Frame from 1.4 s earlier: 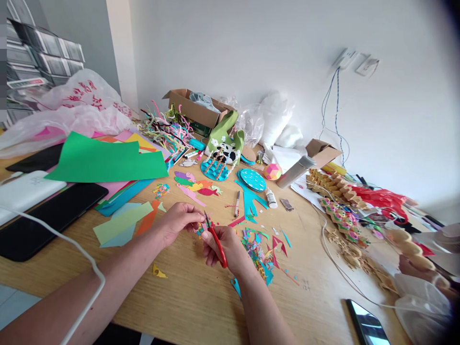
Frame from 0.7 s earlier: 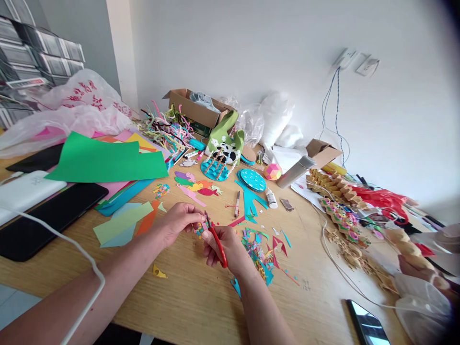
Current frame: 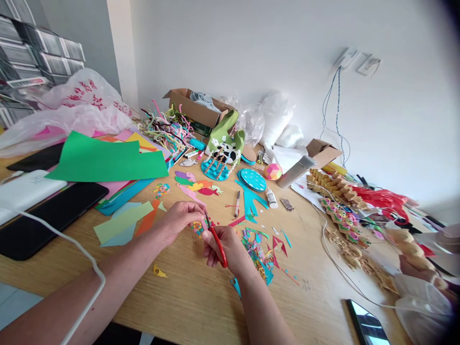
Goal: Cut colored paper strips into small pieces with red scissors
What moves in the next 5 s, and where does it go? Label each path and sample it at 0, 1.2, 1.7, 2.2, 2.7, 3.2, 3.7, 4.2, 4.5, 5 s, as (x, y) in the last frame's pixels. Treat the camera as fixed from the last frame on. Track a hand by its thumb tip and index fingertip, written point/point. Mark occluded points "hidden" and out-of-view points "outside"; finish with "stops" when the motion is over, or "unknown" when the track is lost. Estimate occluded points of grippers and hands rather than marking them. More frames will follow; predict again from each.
red scissors: (216, 242) (225, 233) (228, 231) (228, 232) (232, 230) (228, 232) (221, 237) (213, 239) (215, 239) (216, 237)
left hand: (206, 218)/(205, 219) (204, 219)/(205, 221) (205, 217)/(210, 216) (211, 217)/(208, 213) (214, 225)/(208, 224) (207, 213)/(205, 213) (206, 205)/(204, 197) (204, 205)/(204, 204) (207, 211)/(206, 209) (210, 213)/(207, 213)
right hand: (199, 234)/(202, 248) (210, 221)/(211, 233) (212, 218)/(217, 224) (211, 221)/(217, 224) (217, 216)/(219, 221) (214, 216)/(214, 227) (206, 221)/(206, 234) (196, 230)/(202, 243) (199, 226)/(202, 242) (202, 225)/(202, 241)

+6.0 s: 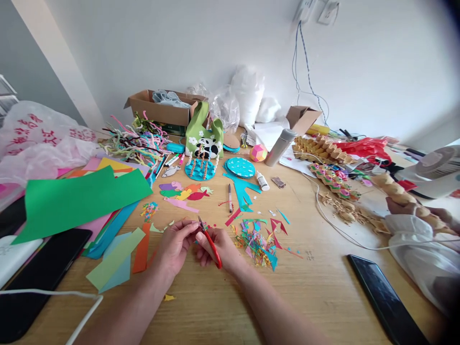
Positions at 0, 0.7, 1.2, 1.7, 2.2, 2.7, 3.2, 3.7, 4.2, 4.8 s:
red scissors: (211, 244) (216, 238) (216, 238) (214, 226) (214, 229) stops
wide pink paper strip: (200, 229) (207, 223) (205, 221) (202, 210) (203, 213) stops
left hand: (201, 225)/(198, 225) (206, 219)/(205, 223) (206, 219)/(205, 221) (202, 207)/(201, 212) (203, 211)/(204, 216) (203, 211)/(203, 214) (203, 211)/(202, 215) (203, 212)/(202, 215) (203, 213)/(202, 215) (204, 213)/(202, 219)
right hand: (194, 237)/(199, 251) (200, 231)/(204, 245) (199, 232)/(206, 246) (198, 217)/(202, 233) (198, 222)/(202, 238) (198, 222)/(202, 238) (198, 223)/(202, 236) (198, 223)/(201, 240) stops

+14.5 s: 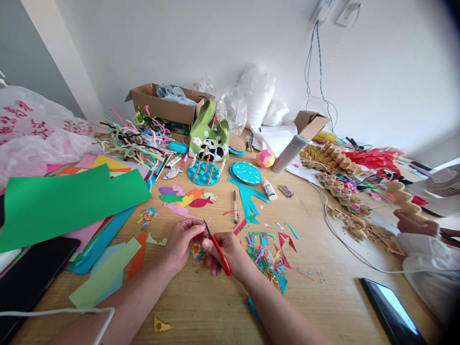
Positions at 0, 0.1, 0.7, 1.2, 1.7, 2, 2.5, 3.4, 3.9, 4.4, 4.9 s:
right hand: (201, 243)/(202, 258) (201, 243)/(202, 257) (201, 244)/(207, 260) (200, 243)/(205, 258) (200, 243)/(210, 261) (201, 243)/(205, 260) (202, 239)/(205, 252) (201, 243)/(203, 257) (200, 242)/(200, 255) (201, 243)/(202, 255) (200, 244)/(204, 257)

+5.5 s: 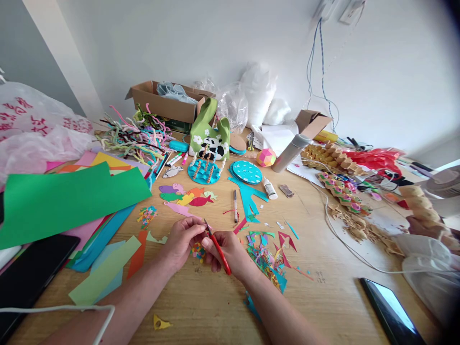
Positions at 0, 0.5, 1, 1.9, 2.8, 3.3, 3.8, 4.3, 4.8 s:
red scissors: (218, 246) (218, 246) (218, 246) (218, 246) (227, 237) (245, 230) (234, 226) (228, 230) (234, 234)
wide pink paper strip: (206, 229) (206, 229) (206, 229) (206, 229) (208, 249) stops
thin red paper strip: (228, 211) (228, 211) (228, 211) (228, 211) (228, 211) (228, 211) (228, 215) (222, 224) (216, 232)
right hand: (200, 242)/(204, 255) (200, 243)/(206, 256) (199, 244)/(207, 257) (199, 245)/(207, 258) (211, 229)/(217, 235) (234, 216)/(234, 223) (227, 223)/(229, 224) (224, 228)/(224, 229) (216, 225)/(219, 234)

